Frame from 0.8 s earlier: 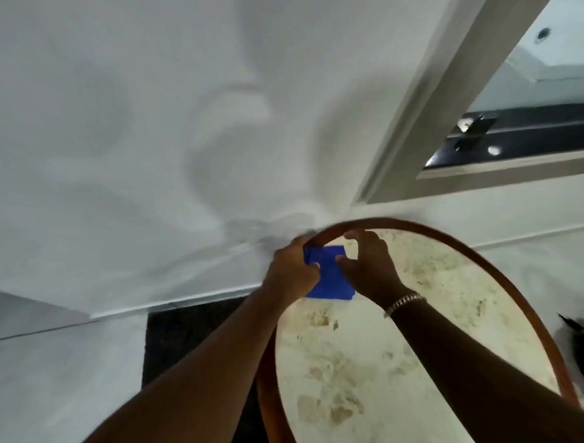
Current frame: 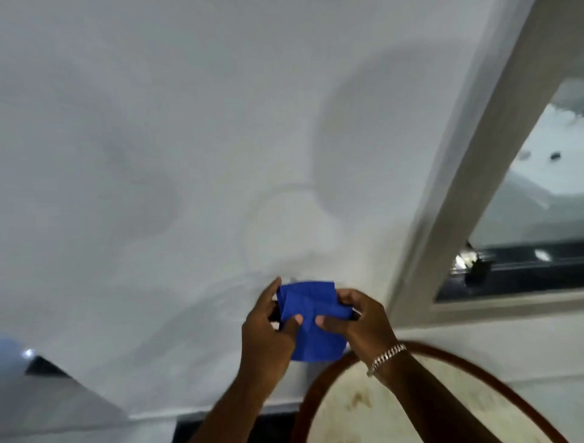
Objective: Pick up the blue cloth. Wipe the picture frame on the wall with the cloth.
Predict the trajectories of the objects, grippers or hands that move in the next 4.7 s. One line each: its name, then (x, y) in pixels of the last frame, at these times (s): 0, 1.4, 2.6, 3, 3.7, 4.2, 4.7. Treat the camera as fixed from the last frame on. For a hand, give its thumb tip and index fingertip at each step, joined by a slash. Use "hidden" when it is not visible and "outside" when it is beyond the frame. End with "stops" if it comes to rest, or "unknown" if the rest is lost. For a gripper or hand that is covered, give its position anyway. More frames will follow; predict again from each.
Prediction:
blue cloth: (314, 320) outside outside outside outside outside outside
left hand: (295, 318)/(280, 280) outside outside outside outside outside unknown

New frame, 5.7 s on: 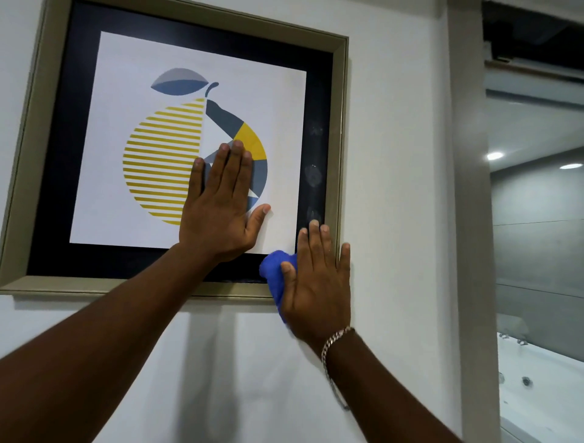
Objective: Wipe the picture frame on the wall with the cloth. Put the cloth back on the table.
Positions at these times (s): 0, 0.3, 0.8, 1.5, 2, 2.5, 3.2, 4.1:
blue cloth: (292, 278) (293, 274) (300, 284) (309, 262) (311, 197) (313, 107) (314, 191) outside
left hand: (264, 204)/(242, 153) (264, 204)/(242, 152) (264, 204)/(242, 152) (264, 204)/(243, 151) (265, 204)/(243, 152) (264, 203)/(243, 153) (295, 201)/(296, 213) outside
right hand: (287, 262)/(304, 230) (289, 247)/(304, 216) (277, 305)/(297, 283) (310, 283)/(310, 262) (327, 203)/(318, 194) (325, 112)/(317, 93) (321, 209)/(317, 195) outside

